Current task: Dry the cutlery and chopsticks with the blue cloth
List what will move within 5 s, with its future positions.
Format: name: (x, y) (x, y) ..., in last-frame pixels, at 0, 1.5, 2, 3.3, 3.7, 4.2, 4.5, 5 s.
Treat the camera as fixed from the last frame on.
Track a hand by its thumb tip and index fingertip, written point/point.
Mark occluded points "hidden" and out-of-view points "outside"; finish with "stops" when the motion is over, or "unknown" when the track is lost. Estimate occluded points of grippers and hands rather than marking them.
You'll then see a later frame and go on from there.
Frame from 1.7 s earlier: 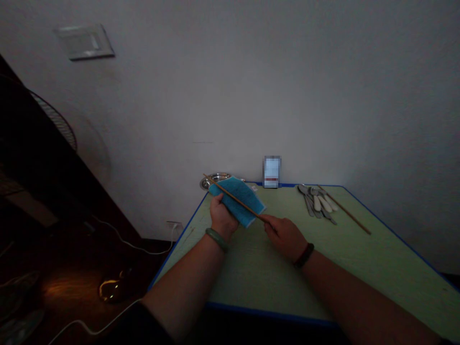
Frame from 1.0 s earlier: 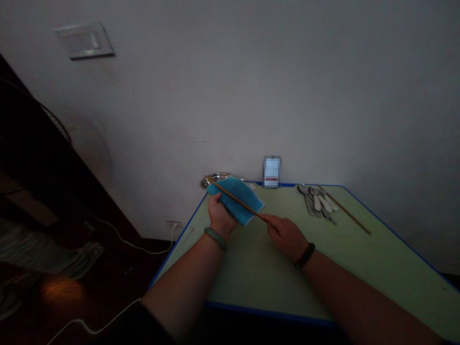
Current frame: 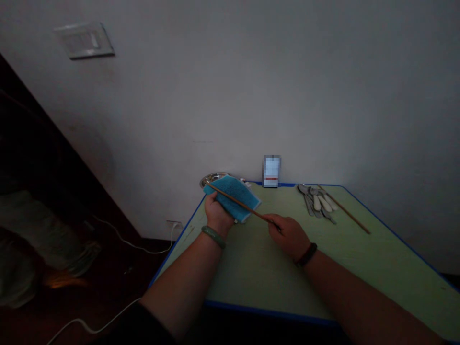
brown wooden chopstick: (241, 204) (243, 205) (240, 203) (239, 201) (240, 202) (243, 205) (247, 204) (251, 209)
right hand: (270, 224)/(260, 218) (272, 222)/(261, 216) (268, 221)/(259, 217) (265, 221)/(257, 216) (265, 224)/(255, 217) (272, 223)/(264, 222) (282, 220)/(274, 219) (288, 226)/(279, 224)

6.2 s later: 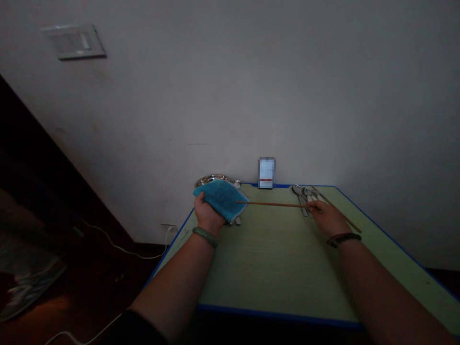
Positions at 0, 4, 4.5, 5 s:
blue cloth: (222, 199) (201, 193) (210, 196) (221, 200)
brown wooden chopstick: (275, 204) (342, 209) stops
silver table knife: hidden (235, 205) (240, 205) (246, 211)
left hand: (205, 191)/(218, 183) (179, 192)/(189, 184) (192, 190)/(202, 183) (204, 191)/(216, 185)
right hand: (310, 208)/(305, 206) (238, 227)/(235, 219) (243, 221)/(243, 223) (253, 218)/(252, 219)

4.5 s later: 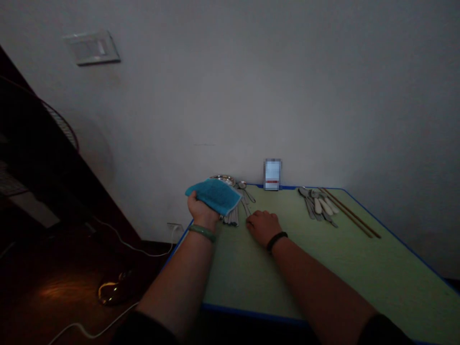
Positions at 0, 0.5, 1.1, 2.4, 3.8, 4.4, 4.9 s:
blue cloth: (214, 196) (225, 200) (230, 202) (231, 204) (230, 200) (239, 203) (240, 206)
silver table knife: (244, 205) (251, 212) (256, 211) (257, 198) (247, 207) (245, 205) (246, 202)
left hand: (197, 189)/(207, 182) (208, 191)/(221, 185) (214, 192)/(225, 186) (216, 192)/(228, 187) (212, 190)/(230, 184) (222, 191)/(238, 186) (226, 192)/(241, 188)
right hand: (248, 222)/(247, 224) (257, 219)/(256, 220) (265, 216)/(261, 220) (277, 209)/(278, 219) (268, 217)/(268, 226) (264, 218)/(266, 227) (266, 213)/(264, 215)

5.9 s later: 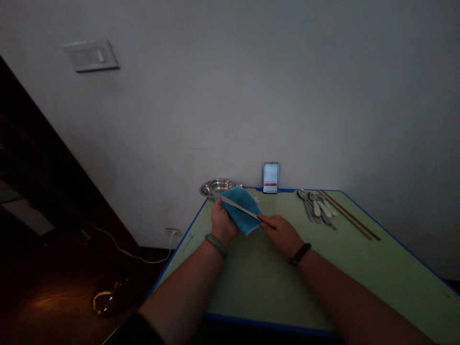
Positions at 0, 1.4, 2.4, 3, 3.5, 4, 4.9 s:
blue cloth: (241, 209) (233, 205) (225, 201) (226, 201) (229, 203) (237, 205) (245, 211)
left hand: (223, 195)/(240, 190) (213, 192)/(231, 185) (203, 194)/(218, 185) (209, 194)/(221, 186) (213, 195)/(225, 187) (221, 195)/(235, 189) (232, 201)/(246, 196)
right hand: (261, 224)/(255, 216) (264, 224)/(258, 216) (273, 218)/(265, 210) (270, 221)/(263, 212) (266, 224)/(259, 214) (263, 225)/(256, 216) (262, 220)/(262, 232)

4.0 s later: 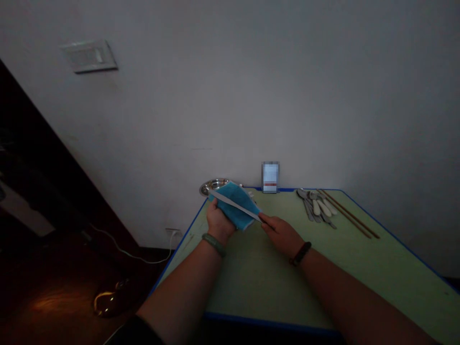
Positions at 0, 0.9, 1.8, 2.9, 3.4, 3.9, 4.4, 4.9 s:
blue cloth: (236, 205) (244, 211) hidden (232, 205) stops
silver table knife: (240, 207) (246, 206) (257, 213) (273, 208) (310, 198) (325, 202) (339, 206) (340, 208)
left hand: (221, 194)/(235, 188) (232, 201)/(246, 196) unknown
right hand: (262, 225)/(256, 215) (262, 220)/(262, 232) (280, 224)/(286, 233) (297, 216)/(306, 221) (323, 203)/(330, 214) unknown

